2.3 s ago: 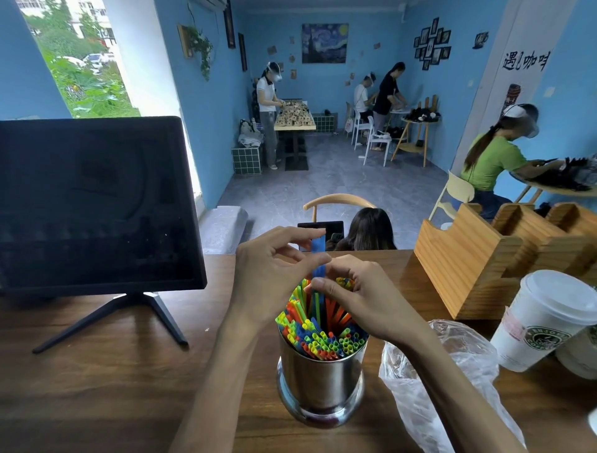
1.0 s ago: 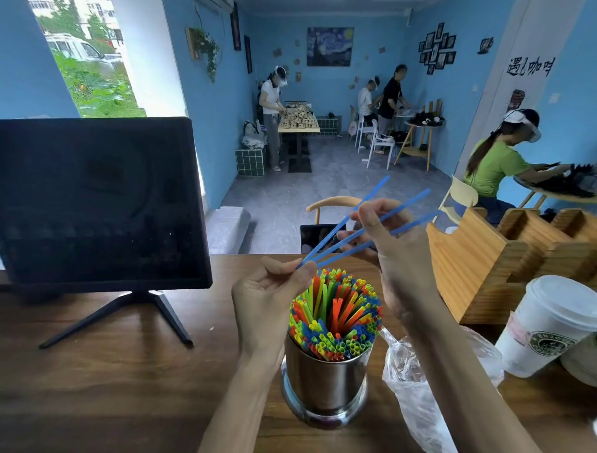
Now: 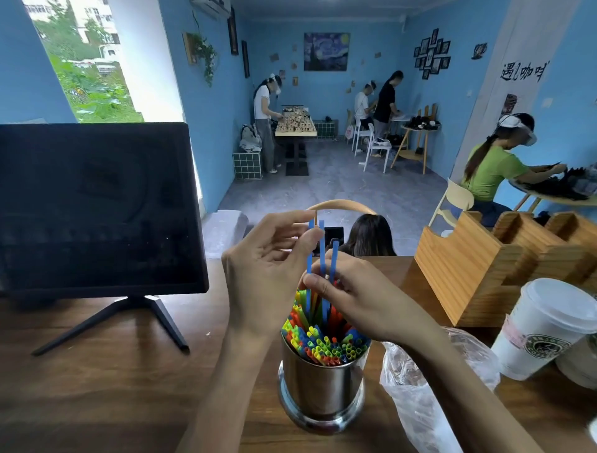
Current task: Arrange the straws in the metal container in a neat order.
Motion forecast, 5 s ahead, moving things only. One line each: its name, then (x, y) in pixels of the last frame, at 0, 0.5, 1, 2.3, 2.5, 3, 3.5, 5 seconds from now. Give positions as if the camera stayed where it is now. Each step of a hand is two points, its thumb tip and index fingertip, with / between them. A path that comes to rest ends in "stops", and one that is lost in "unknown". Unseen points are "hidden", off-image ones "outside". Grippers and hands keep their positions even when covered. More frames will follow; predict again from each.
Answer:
bunch of three blue straws: (322, 272) (324, 285) hidden hidden hidden hidden hidden hidden
pair of yellow straws: hidden hidden hidden hidden hidden (306, 247) (329, 227) hidden
left hand: (318, 231)/(311, 213) (334, 284)/(334, 255) (323, 295)/(332, 289) (323, 305)/(325, 286) (320, 297)/(321, 278) (285, 211)/(276, 193) (260, 247)/(251, 237) (325, 308)/(320, 304)
right hand: (302, 275)/(304, 285) (304, 307)/(315, 307) (315, 308)/(314, 281) (337, 277)/(319, 277) (337, 278)/(319, 277) (322, 296)/(314, 292) (389, 225)/(379, 220) (325, 287)/(321, 274)

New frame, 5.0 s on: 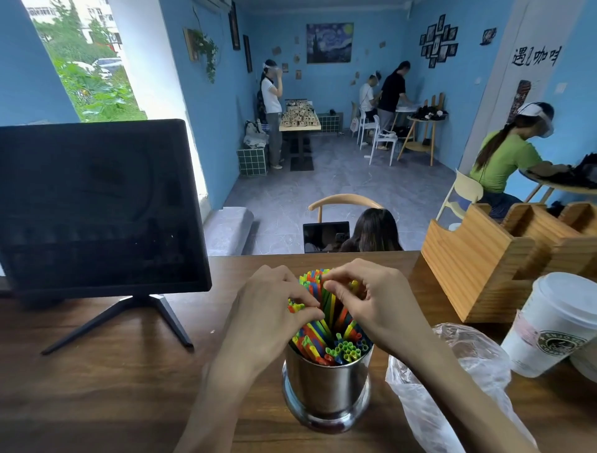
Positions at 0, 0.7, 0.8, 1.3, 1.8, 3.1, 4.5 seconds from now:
pair of yellow and green straws: hidden (302, 241) (299, 233) (371, 231) (331, 306) hidden hidden
left hand: (326, 306)/(321, 302) (275, 194)/(270, 181) (259, 188)/(252, 175) (302, 290)/(302, 279) (303, 279)/(312, 268) (311, 262)/(312, 266) (310, 264)/(310, 264)
right hand: (326, 285)/(322, 272) (322, 293)/(314, 286) (328, 285)/(322, 281) (402, 206)/(389, 206) (318, 290)/(314, 257) (325, 272)/(319, 272) (378, 216)/(400, 171)

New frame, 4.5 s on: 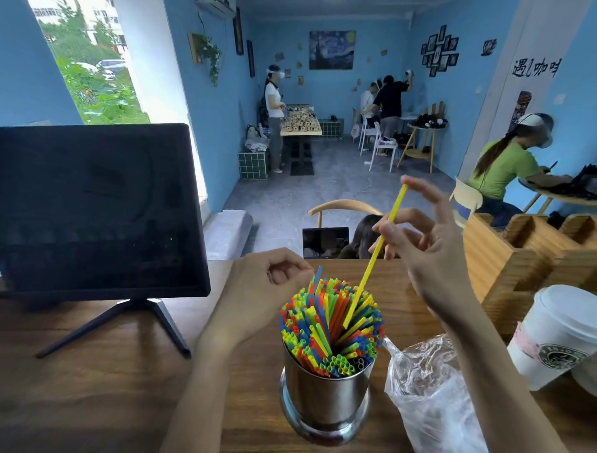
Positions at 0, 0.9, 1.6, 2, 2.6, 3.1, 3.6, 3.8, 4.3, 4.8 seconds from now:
yellow straw: (375, 255) (331, 321) hidden hidden hidden hidden hidden hidden hidden hidden
pair of blue and green straws: (314, 288) (314, 288) (288, 232) (332, 237) (360, 246) (346, 279) (333, 277) (311, 293) stops
left hand: (311, 273)/(312, 272) (313, 259)/(315, 243) (246, 207)/(229, 197) (278, 263)/(271, 257) (296, 282)/(297, 274) (311, 290)/(304, 270) (314, 303)/(315, 277) (313, 305)/(302, 271) (310, 313)/(303, 287) (283, 337)/(282, 306)
right hand: (381, 226)/(404, 181) (328, 292)/(327, 291) (323, 277)/(313, 259) (341, 229)/(327, 227) (347, 260)/(349, 252) (333, 304)/(357, 223) (327, 304)/(319, 281) (350, 295)/(350, 262) (360, 301)/(347, 291) (349, 332)/(336, 313)

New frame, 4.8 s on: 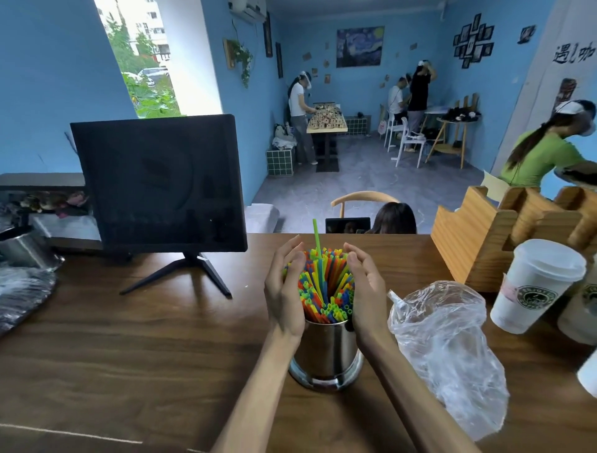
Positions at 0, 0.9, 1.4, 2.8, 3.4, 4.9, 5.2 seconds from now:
pair of blue and green straws: (319, 252) (319, 252) (329, 265) hidden hidden hidden hidden
yellow straw: hidden hidden hidden (316, 290) (297, 245) hidden hidden
red-orange straw: hidden hidden hidden hidden hidden (300, 288) (270, 231)
left hand: (303, 253)/(303, 240) (294, 262)/(299, 248) (313, 253)/(322, 233) (317, 261)/(315, 250) (258, 209)/(243, 204) (294, 281)/(298, 268) (236, 202)/(227, 186)
right hand: (350, 253)/(342, 246) (345, 260)/(339, 253) (339, 269)/(327, 265) (324, 287)/(318, 281) (336, 272)/(332, 281) (324, 272)/(323, 256) (317, 269)/(307, 257)

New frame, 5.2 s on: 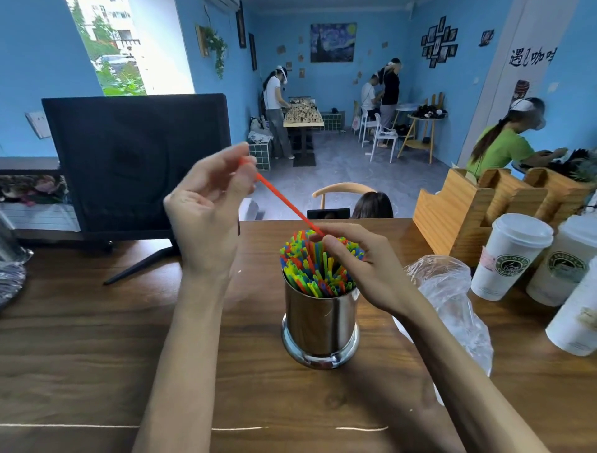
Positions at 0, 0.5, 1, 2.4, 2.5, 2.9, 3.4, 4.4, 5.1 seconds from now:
red-orange straw: (283, 199) (367, 200) hidden hidden hidden hidden hidden hidden hidden
red-orange straw: hidden hidden (311, 259) (340, 236) hidden hidden hidden hidden hidden
red-orange straw: hidden hidden hidden hidden hidden hidden (306, 251) (366, 208) hidden
left hand: (252, 168)/(243, 150) (315, 267)/(311, 251) (306, 242)/(308, 232) (316, 288)/(314, 265) (312, 299)/(316, 267) (313, 284)/(312, 268) (302, 238)/(303, 217) (330, 268)/(327, 255) (338, 288)/(332, 271)
right hand: (326, 238)/(314, 228) (404, 164)/(392, 163) (322, 249)/(323, 243) (335, 223)/(338, 202) (325, 242)/(327, 241) (327, 236)/(327, 249) (323, 239)/(315, 241) (377, 170)/(408, 148) (338, 229)/(328, 241)

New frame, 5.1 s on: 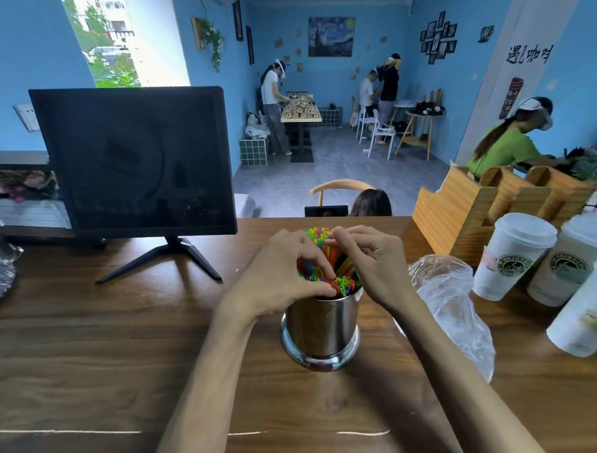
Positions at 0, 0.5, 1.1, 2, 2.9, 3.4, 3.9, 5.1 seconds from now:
red-orange straw: hidden (330, 264) (300, 206) hidden hidden hidden hidden hidden
red-orange straw: hidden hidden hidden hidden (330, 200) (355, 219) hidden hidden
left hand: (340, 291)/(334, 272) (326, 249)/(332, 232) (247, 191)/(240, 179) (333, 287)/(326, 271) (270, 217)/(258, 211) (305, 258)/(309, 243) (296, 226)/(300, 229) (259, 178)/(267, 172)
right hand: (341, 229)/(329, 241) (345, 226)/(327, 238) (357, 225)/(348, 221) (335, 235)/(330, 250) (389, 187)/(378, 188) (383, 179)/(381, 162) (320, 246)/(322, 253) (351, 207)/(337, 202)

